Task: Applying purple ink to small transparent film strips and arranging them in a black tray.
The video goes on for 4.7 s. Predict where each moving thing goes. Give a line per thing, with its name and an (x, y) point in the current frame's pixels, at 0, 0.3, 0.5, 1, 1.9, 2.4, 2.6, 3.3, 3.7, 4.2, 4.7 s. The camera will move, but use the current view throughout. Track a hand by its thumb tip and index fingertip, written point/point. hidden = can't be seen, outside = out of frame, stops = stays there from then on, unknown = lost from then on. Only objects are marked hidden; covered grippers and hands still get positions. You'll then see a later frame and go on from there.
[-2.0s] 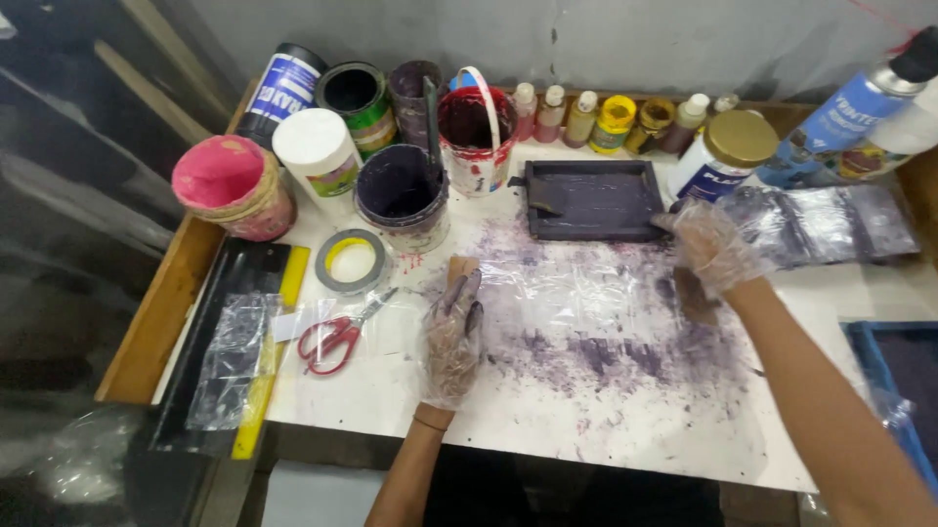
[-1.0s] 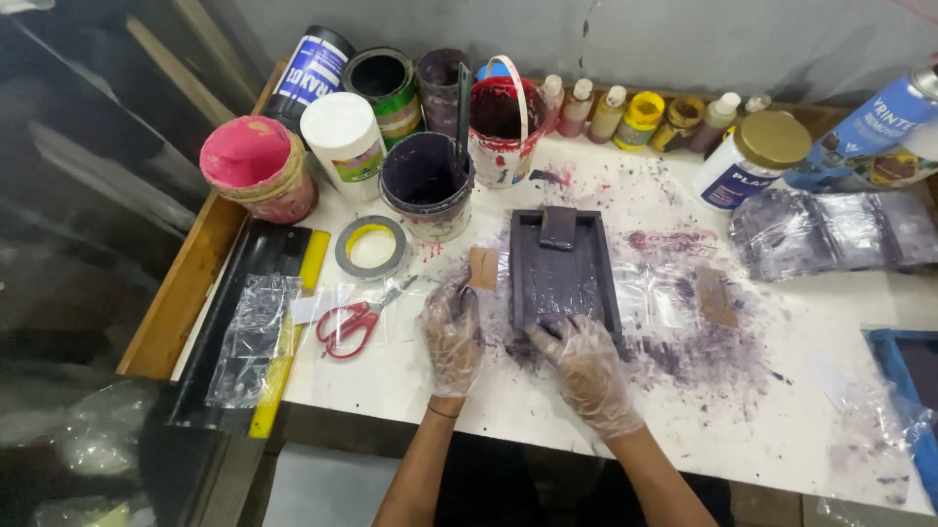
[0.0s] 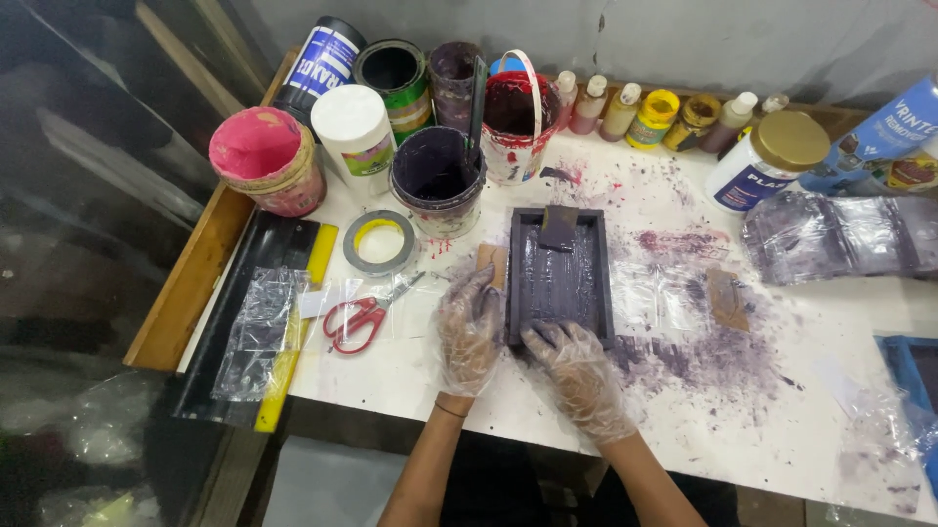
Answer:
dark purple screen frame tray: (560, 278) (560, 278) (562, 276) (562, 276) (562, 276) (562, 276) (562, 276) (562, 276) (566, 276) (554, 275) (495, 311)
small ink-stained squeegee: (558, 227) (557, 224) (557, 224) (560, 227) (559, 244) (563, 313) (567, 325) (556, 218) (556, 218) (548, 216) (485, 245)
left hand: (493, 292)/(492, 271) (555, 319)/(520, 259) (564, 341)/(522, 267) (569, 338)/(526, 273) (574, 341)/(530, 271) (571, 345)/(529, 273) (561, 348)/(526, 275) (535, 299)/(512, 252) (547, 276)/(514, 245) (517, 285)/(515, 261) (455, 319)/(432, 278)
right hand: (539, 374)/(522, 333) (562, 333)/(549, 305) (580, 259)/(567, 235) (563, 236)/(561, 216) (572, 255)/(556, 241) (576, 322)/(551, 306) (562, 327)/(559, 323) (573, 208)/(564, 184) (657, 293)/(652, 260) (655, 318)/(643, 284) (657, 316)/(647, 281)

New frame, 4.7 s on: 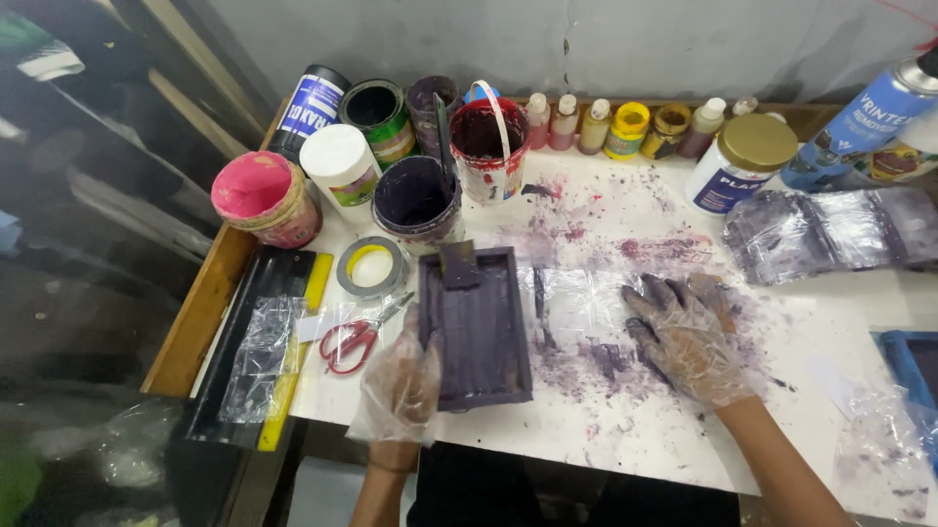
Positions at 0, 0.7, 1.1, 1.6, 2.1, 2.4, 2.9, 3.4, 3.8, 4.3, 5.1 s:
dark purple screen frame tray: (476, 326) (538, 306) (543, 301) (547, 302) (547, 301) (546, 301) (545, 303) (544, 300) (546, 304) (540, 303) (489, 324)
small ink-stained squeegee: (460, 265) (529, 248) (531, 244) (532, 243) (536, 242) (541, 263) (547, 357) (534, 243) (532, 242) (532, 242) (474, 258)
left hand: (434, 336)/(411, 299) (500, 312)/(483, 288) (500, 310)/(486, 285) (510, 310)/(490, 284) (509, 311)/(491, 285) (504, 311)/(487, 281) (501, 312)/(486, 284) (502, 307)/(486, 284) (503, 311)/(487, 295) (495, 302)/(490, 287) (449, 333)/(426, 301)
right hand: (636, 324)/(625, 289) (637, 329)/(624, 296) (631, 335)/(620, 304) (532, 256)/(524, 216) (547, 243)/(531, 228) (554, 266)/(535, 261) (552, 361)/(533, 352) (541, 240)/(519, 224) (584, 269)/(572, 248) (656, 325)/(648, 284) (662, 330)/(657, 288)

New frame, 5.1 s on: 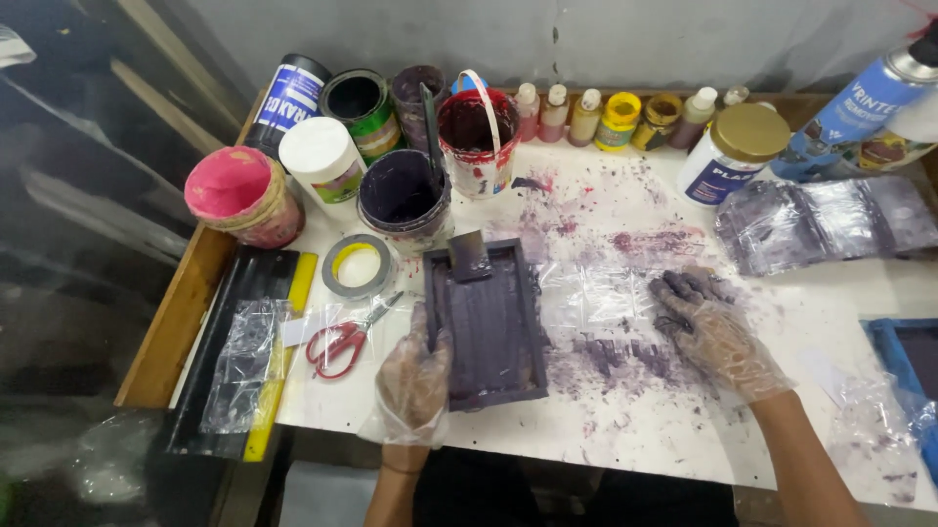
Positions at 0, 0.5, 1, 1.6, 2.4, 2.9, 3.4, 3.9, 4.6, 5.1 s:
dark purple screen frame tray: (485, 324) (587, 303) stops
small ink-stained squeegee: (469, 256) (581, 239) (583, 237) (583, 237) (586, 248) (589, 306) (594, 359) (590, 232) stops
left hand: (444, 334)/(420, 301) (549, 309)/(529, 278) (553, 306)/(542, 309) (538, 315)/(540, 293) (544, 301)/(548, 297) (543, 297)/(550, 286) (552, 312)/(552, 292) (554, 309)/(560, 293) (509, 306)/(516, 265) (500, 304)/(502, 271)
right hand: (659, 325)/(653, 283) (663, 327)/(648, 283) (660, 327)/(648, 285) (660, 301)/(639, 261) (597, 255)/(588, 251) (605, 321)/(580, 303) (604, 361)/(581, 343) (596, 228)/(593, 222) (632, 336)/(645, 323) (637, 321)/(652, 315)

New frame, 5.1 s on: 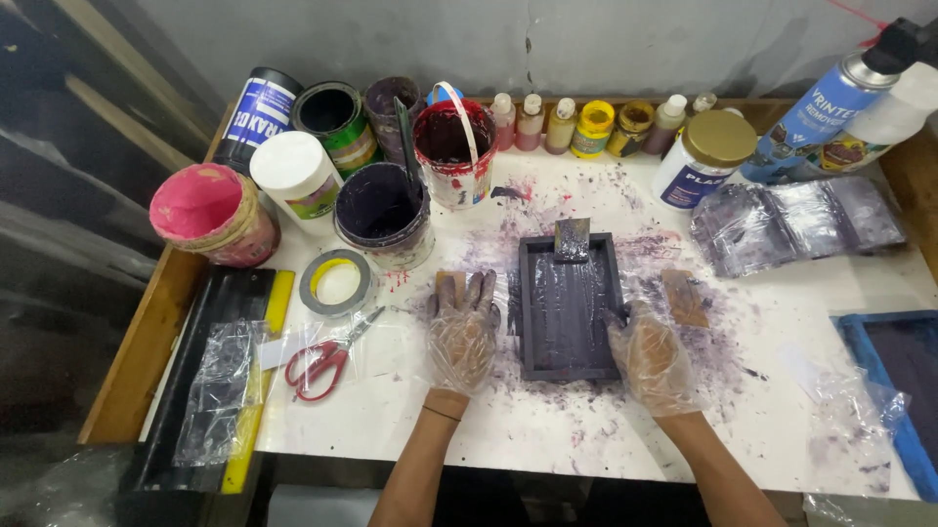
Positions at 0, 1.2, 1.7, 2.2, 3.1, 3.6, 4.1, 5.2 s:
dark purple screen frame tray: (570, 306) (637, 302) (625, 304) stops
small ink-stained squeegee: (572, 240) (638, 230) (624, 236) (623, 233) (628, 250) (624, 295) (637, 353) (613, 234)
transparent film strip with cardboard ends: (510, 297) (510, 297) (510, 297) (510, 297) (510, 297) (510, 297) (510, 297) (550, 295)
left hand: (483, 313)/(483, 280) (488, 306)/(484, 272) (482, 306)/(485, 273) (518, 323)/(521, 274) (656, 414)/(673, 375) (654, 418)/(670, 378) (653, 415)/(665, 373) (483, 284)/(474, 261)
right hand: (619, 325)/(633, 318) (675, 315)/(693, 296) (668, 329)/(682, 327) (684, 305)/(690, 297) (621, 240)/(623, 254) (659, 290)/(616, 276) (654, 360)/(630, 337) (654, 319)/(673, 310)

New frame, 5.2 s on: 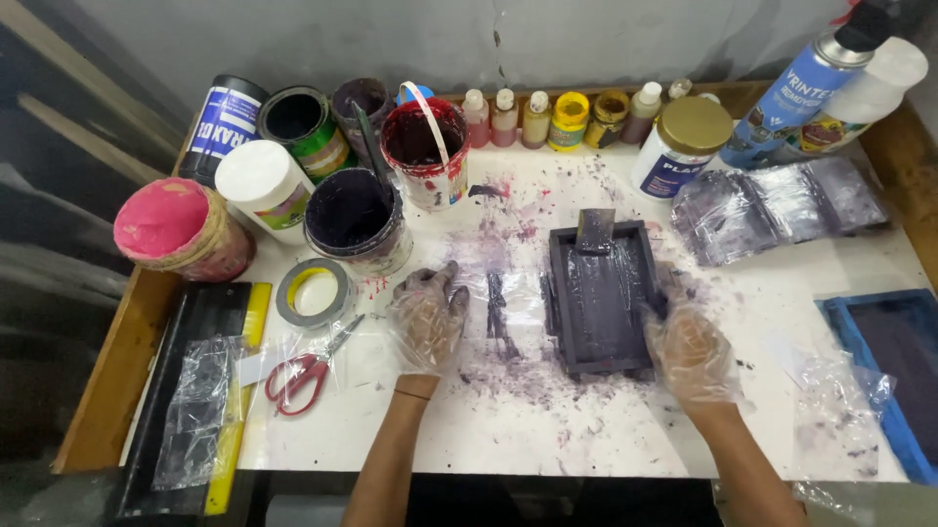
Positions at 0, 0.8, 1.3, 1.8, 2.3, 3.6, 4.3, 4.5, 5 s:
dark purple screen frame tray: (607, 297) (609, 296) (608, 295) (606, 296) (617, 300) (620, 314) stops
small ink-stained squeegee: (595, 230) (595, 230) (595, 230) (595, 230) (601, 230) (603, 246) (596, 250) (595, 251) (606, 244)
left hand: (464, 288)/(454, 264) (460, 284)/(452, 261) (463, 278)/(460, 266) (454, 288)/(437, 266) (451, 289)/(432, 266) (457, 290)/(438, 268) (432, 273)/(408, 250) (572, 349)/(554, 310) (611, 396)/(585, 331)
right hand: (639, 315)/(659, 304) (651, 313)/(665, 289) (647, 318)/(662, 292) (647, 313)/(659, 293) (649, 318)/(666, 296) (659, 331)/(672, 311) (649, 325)/(663, 310) (672, 326)/(677, 314) (598, 242)/(596, 228)

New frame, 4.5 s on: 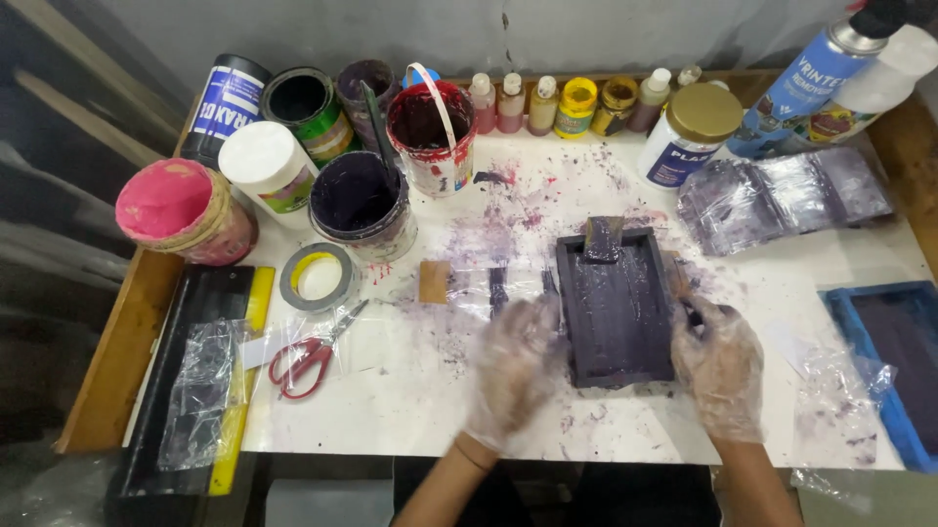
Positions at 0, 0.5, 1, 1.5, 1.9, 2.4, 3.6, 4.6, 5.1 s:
dark purple screen frame tray: (616, 307) (621, 307) (621, 307) (621, 307) (621, 307) (621, 307) (632, 310) (591, 233) (552, 198)
small ink-stained squeegee: (602, 239) (613, 233) (621, 293) (633, 349) (604, 246) (604, 243) (620, 238) (531, 208) (507, 195)
left hand: (578, 337)/(560, 298) (615, 385)/(590, 319) (615, 388)/(591, 319) (615, 391)/(587, 321) (546, 332)/(546, 297) (462, 280)/(436, 273) (461, 291)/(439, 264) (437, 319)/(429, 270) (442, 325)/(433, 276)
right hand: (677, 316)/(682, 304) (603, 231)/(602, 217) (649, 292)/(606, 279) (636, 336)/(617, 334) (612, 243)/(596, 234) (650, 276)/(654, 247) (674, 329)/(685, 323) (626, 204)/(618, 185) (577, 168)/(567, 152)

